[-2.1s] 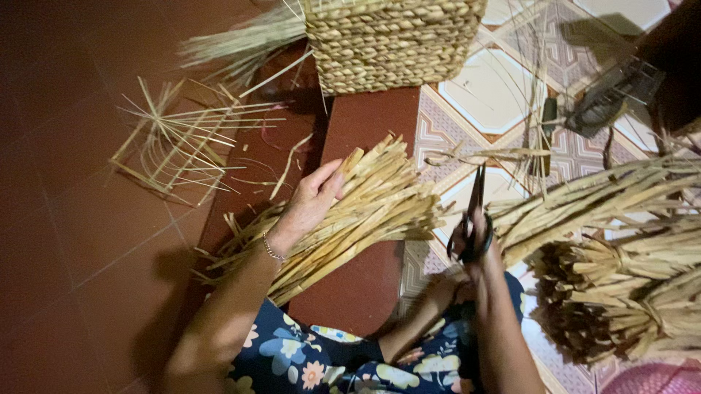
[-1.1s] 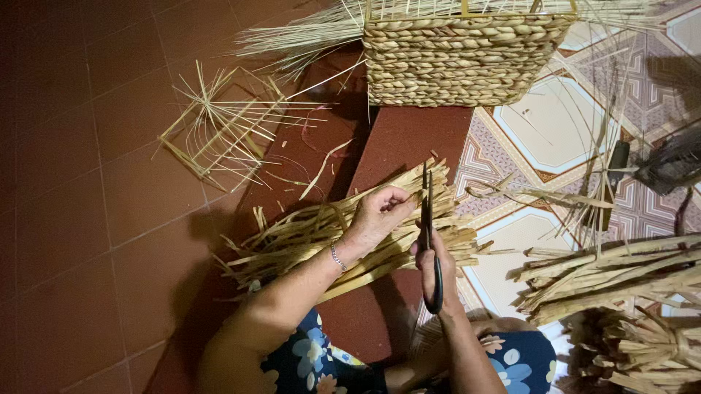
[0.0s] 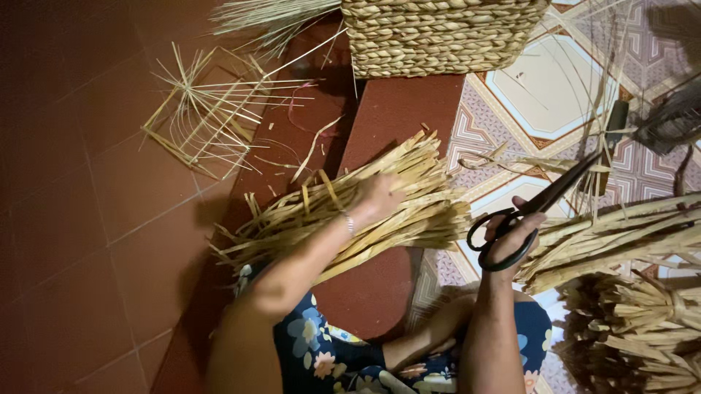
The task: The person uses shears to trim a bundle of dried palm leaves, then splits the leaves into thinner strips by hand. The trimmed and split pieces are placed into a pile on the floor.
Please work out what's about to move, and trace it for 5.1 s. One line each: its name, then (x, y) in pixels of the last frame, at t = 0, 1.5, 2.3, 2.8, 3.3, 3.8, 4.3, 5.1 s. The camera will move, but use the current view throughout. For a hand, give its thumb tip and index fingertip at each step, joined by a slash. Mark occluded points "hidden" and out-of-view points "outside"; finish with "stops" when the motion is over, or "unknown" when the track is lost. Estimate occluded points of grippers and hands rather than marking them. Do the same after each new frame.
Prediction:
black shears: (530, 209) (429, 216) (429, 221) (432, 219) (497, 208) (473, 209) (440, 217) (450, 213)
handful of dried palm leaves: (356, 208) (366, 206) (374, 208) (377, 211) (337, 184) (356, 186) (372, 207) (362, 206)
left hand: (393, 198)/(398, 194) (411, 178)/(407, 175) (419, 179)/(409, 183) (419, 183)/(415, 187) (388, 156)/(380, 152) (404, 154)/(405, 147) (421, 173)/(413, 179) (416, 175)/(409, 180)
right hand: (543, 217)/(513, 201) (427, 230)/(427, 208) (426, 233)/(425, 213) (433, 229)/(425, 221) (517, 209)/(485, 202) (477, 210)/(460, 207) (441, 221)/(432, 213) (453, 217)/(438, 217)

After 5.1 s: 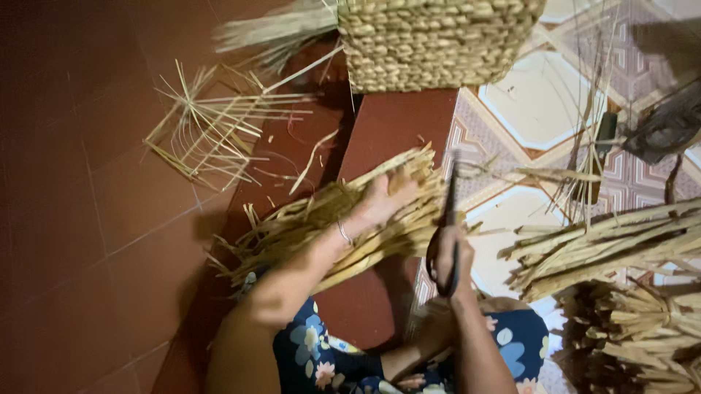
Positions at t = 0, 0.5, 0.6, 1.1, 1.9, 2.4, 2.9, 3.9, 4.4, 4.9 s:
black shears: (448, 223) (504, 223) (499, 223) (465, 225) (428, 234) (426, 232) (427, 231) (492, 226) (445, 226) (428, 229)
handful of dried palm leaves: (361, 217) (348, 215) (352, 214) (360, 213) (371, 226) (373, 227) (373, 227) (364, 218) (367, 229) (369, 227)
left hand: (414, 186)/(407, 191) (401, 189)/(403, 186) (403, 185)/(411, 176) (414, 176)/(398, 168) (416, 200)/(395, 196) (418, 198)/(411, 189) (418, 199)/(411, 189) (428, 190)/(416, 203) (419, 204)/(403, 189) (419, 196)/(410, 195)
right hand: (450, 226)/(436, 227) (519, 224)/(490, 217) (512, 225)/(486, 219) (464, 227)/(453, 221) (425, 242)/(424, 228) (421, 240)/(423, 228) (430, 240)/(420, 229) (501, 227)/(477, 221) (449, 233)/(432, 225) (427, 238)/(431, 221)

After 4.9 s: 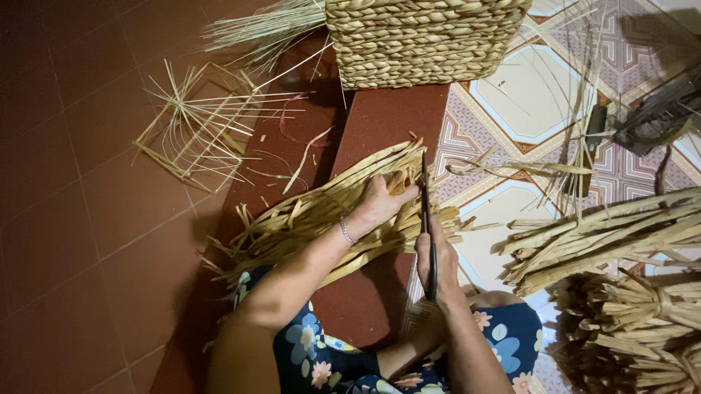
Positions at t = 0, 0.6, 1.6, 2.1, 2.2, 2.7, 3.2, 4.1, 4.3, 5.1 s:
black shears: (426, 223) (427, 223) (518, 222) (484, 218) (472, 217) (428, 224) (427, 226) (474, 220) (522, 221) (439, 223)
handful of dried palm leaves: (367, 222) (369, 221) (352, 213) (356, 218) (358, 217) (362, 222) (366, 222) (358, 215) (359, 213) (362, 220)
left hand: (416, 191)/(407, 189) (415, 188)/(409, 185) (393, 199)/(401, 202) (410, 213)/(408, 203) (412, 202)/(401, 194) (405, 188)/(403, 168) (408, 185)/(403, 184) (404, 179)/(385, 186) (422, 197)/(415, 184) (408, 186)/(391, 177)
right hand: (425, 232)/(429, 215) (428, 231)/(418, 226) (549, 224)/(506, 211) (495, 215)/(468, 214) (480, 218)/(458, 212) (427, 231)/(420, 219) (428, 234)/(420, 222) (485, 222)/(457, 226) (538, 226)/(508, 210) (438, 226)/(427, 234)

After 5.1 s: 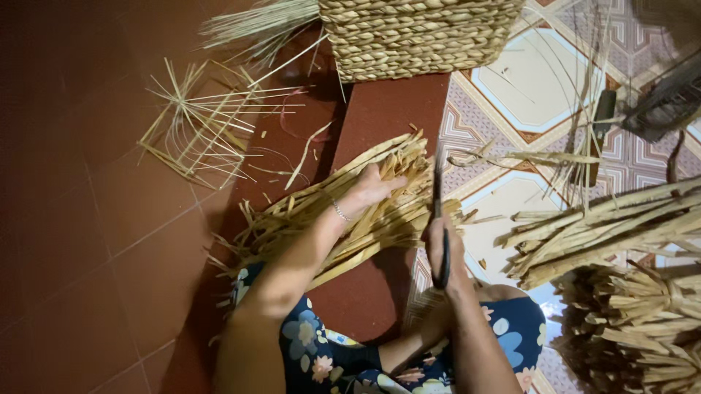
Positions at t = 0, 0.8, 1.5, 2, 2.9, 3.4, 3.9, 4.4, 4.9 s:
black shears: (438, 216) (423, 218) (440, 218) (550, 225) (434, 215) (421, 218) stops
left hand: (407, 178)/(390, 169) (408, 175)/(400, 176) (411, 183)/(399, 172) (427, 224)/(428, 213) (392, 184)/(380, 182) (404, 174)/(401, 172) (403, 176)/(393, 167) (404, 179)/(389, 168) (397, 175)/(386, 178)
right hand: (437, 219)/(427, 227) (418, 225)/(421, 213) (442, 221)/(427, 217) (579, 229)/(536, 213) (434, 218)/(430, 204) (419, 226)/(421, 210) (419, 223)/(418, 217) (425, 225)/(417, 214) (427, 227)/(413, 210)

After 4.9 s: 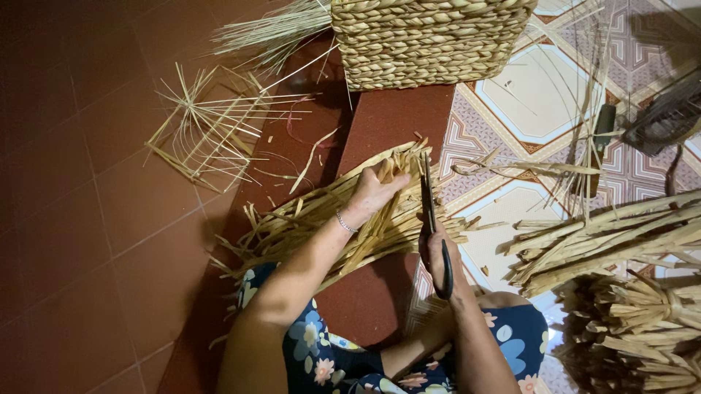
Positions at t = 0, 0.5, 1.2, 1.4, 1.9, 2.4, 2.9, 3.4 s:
black shears: (432, 225) (434, 227) (536, 226) (515, 224) (468, 219) (428, 225) stops
handful of dried palm leaves: (372, 221) (374, 223) (359, 212) (359, 213) (360, 210) (364, 217) stops
left hand: (406, 182)/(394, 186) (412, 186)/(389, 180) (412, 189)/(411, 180) (419, 195)/(414, 194) (408, 179)/(402, 180) (402, 183)/(398, 179) (404, 183)/(388, 175) (409, 182)/(400, 183)
right hand: (437, 232)/(422, 216) (439, 231)/(423, 225) (567, 233)/(519, 216) (541, 227)/(502, 216) (473, 223)/(456, 220) (428, 232)/(426, 217) (429, 233)/(418, 224) (424, 235)/(420, 220)

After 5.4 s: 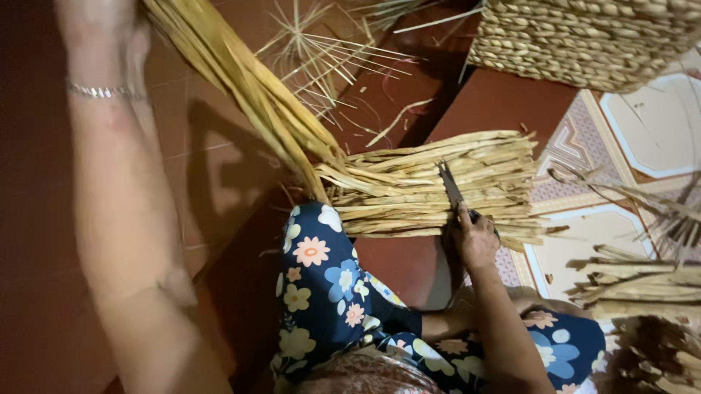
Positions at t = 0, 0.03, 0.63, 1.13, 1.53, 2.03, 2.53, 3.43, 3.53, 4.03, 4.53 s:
black shears: (460, 206) (459, 205) (461, 205) (452, 218) stops
handful of dried palm leaves: hidden hidden hidden (396, 72) (401, 65) (514, 223) (479, 240) (484, 220) (482, 223) (468, 223) (474, 228)
right hand: (452, 229)/(461, 205) (452, 229)/(461, 205) (452, 231)/(462, 208) (387, 182)/(477, 63) (458, 163)/(471, 98) (602, 251)/(603, 239) (481, 251)/(486, 238) (482, 218)/(479, 208) (473, 221)/(474, 207) (460, 224)/(453, 216) (462, 217)/(461, 210)

